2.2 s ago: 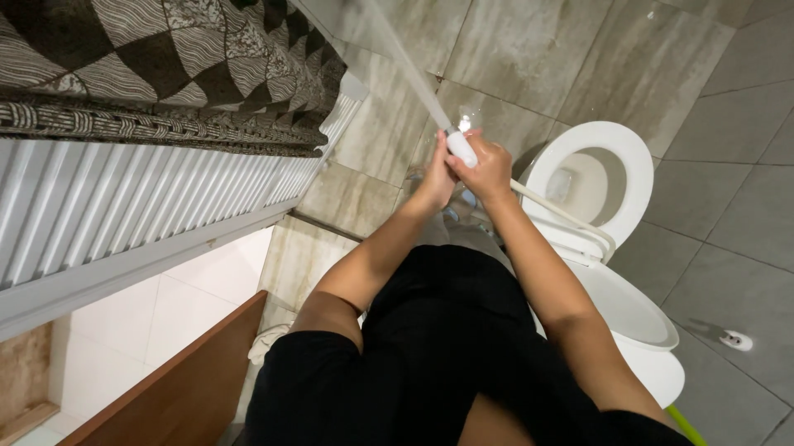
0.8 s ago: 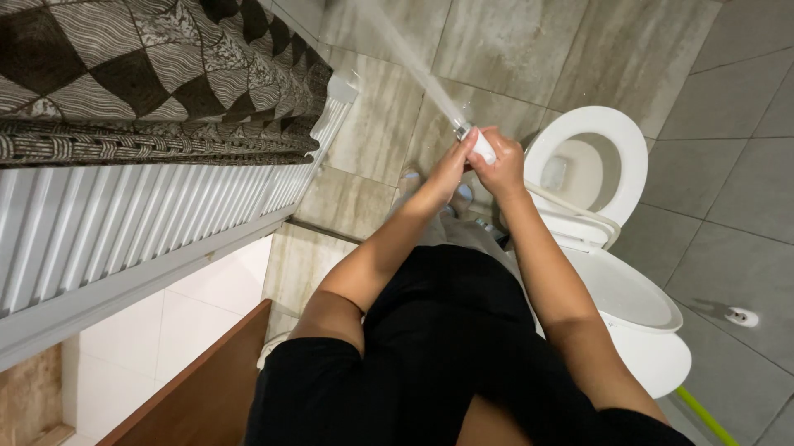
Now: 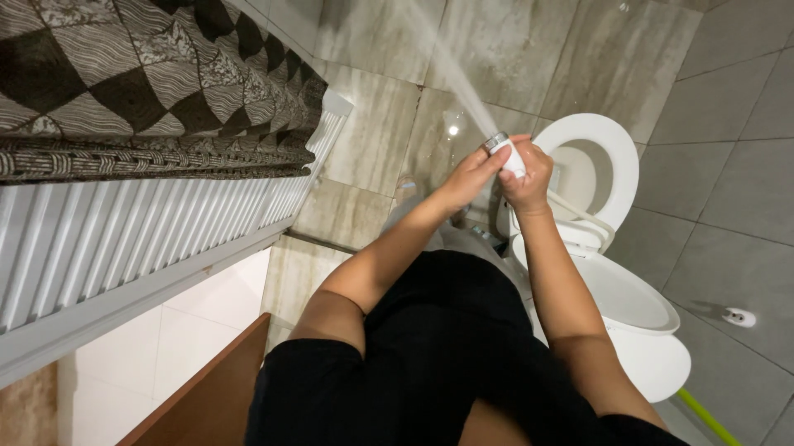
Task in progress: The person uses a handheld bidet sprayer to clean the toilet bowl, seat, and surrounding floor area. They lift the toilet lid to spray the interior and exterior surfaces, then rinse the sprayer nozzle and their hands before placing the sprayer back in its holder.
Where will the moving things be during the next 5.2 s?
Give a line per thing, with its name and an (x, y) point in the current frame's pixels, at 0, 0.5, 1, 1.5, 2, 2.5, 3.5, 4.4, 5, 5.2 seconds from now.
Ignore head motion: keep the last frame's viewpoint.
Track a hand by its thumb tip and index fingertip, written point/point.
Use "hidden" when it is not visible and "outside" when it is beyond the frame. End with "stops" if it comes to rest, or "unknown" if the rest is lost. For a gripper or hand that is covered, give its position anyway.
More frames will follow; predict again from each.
white handheld bidet sprayer with hose: (509, 156) (524, 138) (509, 139) (492, 143) (494, 146) (500, 147) (488, 155) (506, 158) (490, 178) (526, 181)
left hand: (508, 149)/(528, 138) (520, 125)/(539, 129) (498, 126)/(516, 133) (482, 130)/(499, 143) (484, 131)/(499, 145) (492, 132)/(507, 146) (473, 145)/(493, 158) (506, 159)/(521, 135) (486, 178)/(503, 143) (525, 190)/(547, 153)
right hand: (504, 169)/(509, 150) (521, 142)/(520, 132) (498, 139)/(503, 139) (481, 143)/(491, 149) (481, 145)/(492, 150) (489, 146)/(498, 151) (475, 157)/(483, 161) (516, 180)/(495, 156) (492, 201)/(483, 161) (524, 212)/(515, 162)

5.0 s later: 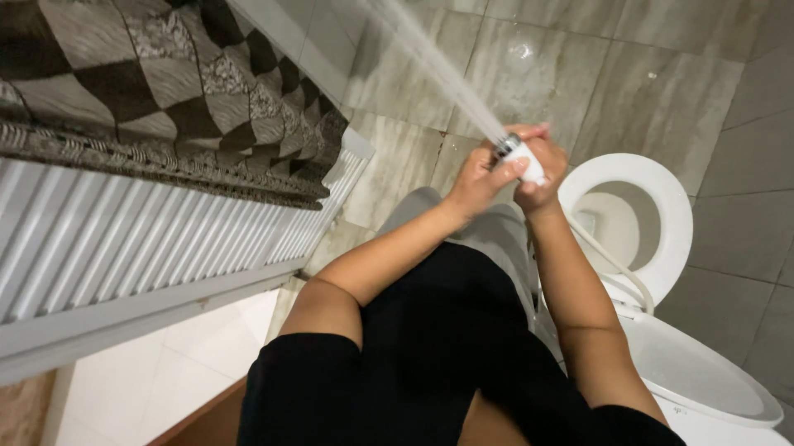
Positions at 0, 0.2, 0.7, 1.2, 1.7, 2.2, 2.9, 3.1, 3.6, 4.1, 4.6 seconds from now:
white handheld bidet sprayer with hose: (524, 161) (561, 161) (602, 134) (590, 125) (600, 120) (590, 130) (588, 131) (583, 133) (535, 138) (542, 137) (539, 130)
left hand: (521, 160)/(537, 128) (562, 167)/(583, 132) (607, 140)/(622, 118) (591, 122)/(604, 112) (602, 120)/(616, 105) (595, 127)/(605, 114) (592, 129)/(602, 114) (585, 131)/(596, 117) (537, 137)/(543, 121) (547, 134)/(549, 114) (540, 125)/(550, 113)
right hand: (527, 181)/(514, 150) (561, 189)/(547, 149) (609, 160)/(586, 122) (601, 134)/(578, 121) (610, 136)/(581, 124) (603, 143)/(576, 136) (601, 143)/(573, 139) (595, 144)/(567, 143) (543, 150)/(521, 138) (552, 151)/(525, 129) (537, 134)/(530, 126)

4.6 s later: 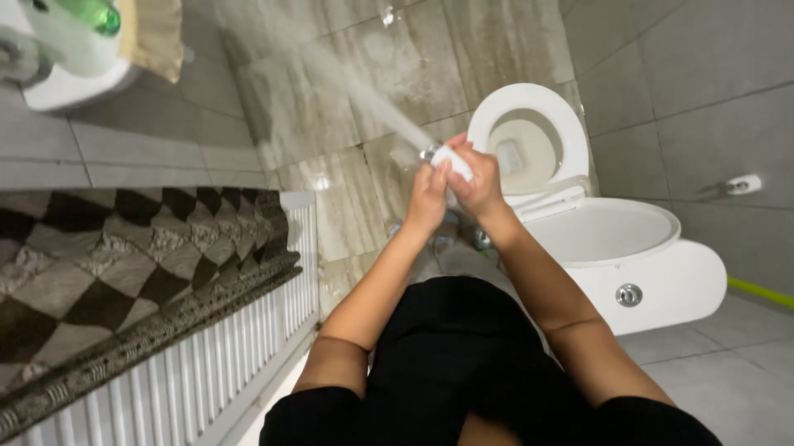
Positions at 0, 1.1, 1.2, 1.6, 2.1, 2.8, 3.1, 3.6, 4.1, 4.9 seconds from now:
white handheld bidet sprayer with hose: (452, 162) (394, 144) (393, 146) (401, 147) (479, 151) (648, 169) (630, 160) (545, 121) (452, 139) (460, 197)
left hand: (448, 162)/(461, 139) (376, 138)/(397, 140) (375, 140)/(397, 143) (386, 140)/(406, 145) (474, 132)/(487, 152) (655, 139)/(644, 174) (628, 134)/(629, 163) (525, 106)/(550, 124) (435, 154)/(456, 148) (443, 203)/(463, 205)
right hand: (447, 172)/(445, 155) (377, 145)/(396, 149) (376, 146)/(395, 151) (384, 148)/(404, 153) (463, 141)/(481, 154) (648, 148)/(639, 167) (623, 145)/(623, 163) (533, 113)/(553, 130) (439, 140)/(454, 142) (446, 200)/(459, 203)

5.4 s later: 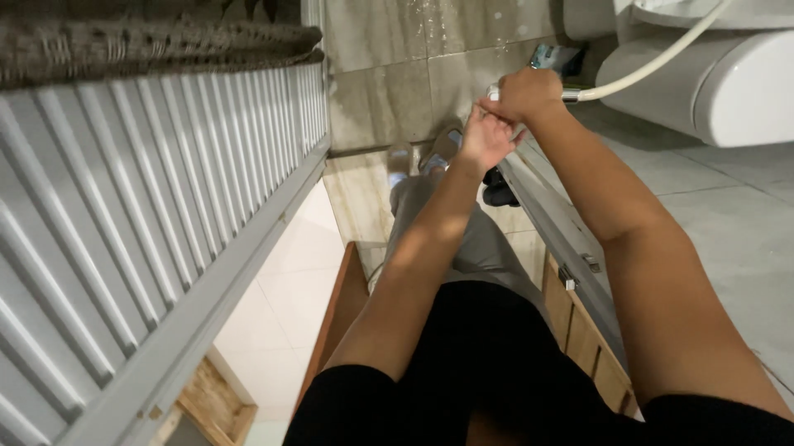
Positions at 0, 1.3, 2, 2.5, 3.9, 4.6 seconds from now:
white handheld bidet sprayer with hose: (501, 93) (601, 103) (605, 99) (610, 93) (628, 72) (613, 79)
left hand: (478, 100)/(508, 99) (595, 92)/(610, 114) (605, 91)/(617, 112) (608, 84)/(622, 105) (628, 62)/(650, 78) (589, 61)/(613, 80)
right hand: (477, 105)/(507, 99) (586, 106)/(609, 115) (599, 108)/(614, 113) (601, 98)/(620, 108) (611, 75)/(637, 88) (600, 76)/(616, 87)

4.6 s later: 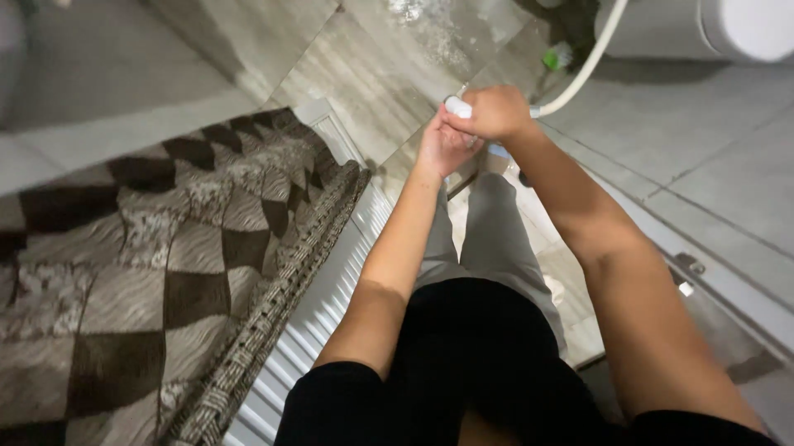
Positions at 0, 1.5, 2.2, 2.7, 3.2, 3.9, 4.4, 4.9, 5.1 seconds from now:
white handheld bidet sprayer with hose: (463, 109) (412, 159) (417, 175) (409, 181) (415, 162) (429, 159) (428, 154) (445, 142) (457, 131)
left hand: (441, 106)/(467, 107) (394, 154)/(411, 150) (401, 189)/(412, 179) (394, 186)/(407, 181) (400, 160)/(419, 149) (412, 160)/(429, 147) (418, 154)/(431, 142) (433, 137)/(454, 134) (445, 126)/(466, 124)
right hand: (444, 119)/(468, 114) (396, 182)/(414, 172) (408, 196)/(419, 176) (399, 201)/(416, 189) (395, 187)/(416, 180) (411, 176)/(430, 167) (404, 177)/(425, 172) (417, 160)/(447, 159) (430, 147)/(460, 149)

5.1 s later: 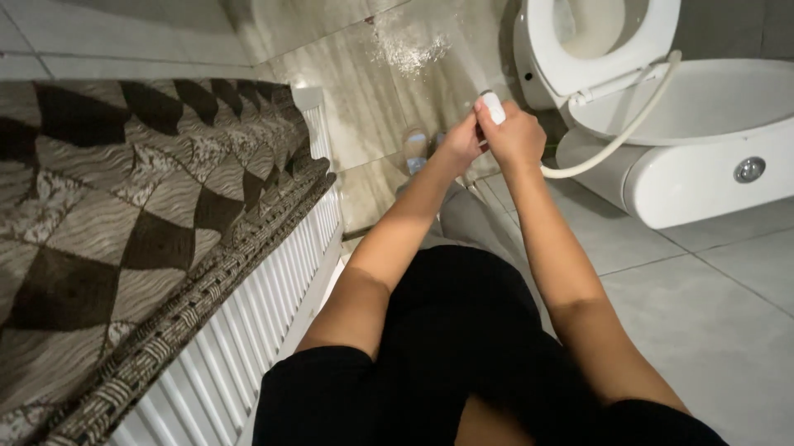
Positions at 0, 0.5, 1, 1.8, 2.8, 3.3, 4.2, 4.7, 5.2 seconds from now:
white handheld bidet sprayer with hose: (494, 108) (519, 94) (556, 79) (677, 96) (724, 122) (716, 59) (725, 74) (735, 65) (728, 63)
left hand: (477, 106)/(496, 110) (500, 90)/(518, 100) (534, 71)/(554, 85) (647, 83)/(652, 101) (699, 101)/(696, 121) (681, 44)/(685, 60) (703, 48)/(708, 75) (719, 36)/(717, 78) (716, 40)/(714, 78)
right hand: (477, 105)/(499, 120) (505, 90)/(524, 111) (548, 74)/(565, 95) (680, 95)/(683, 113) (743, 115)/(731, 139) (734, 50)/(719, 83) (744, 58)/(732, 90) (752, 52)/(736, 87) (742, 52)/(729, 87)

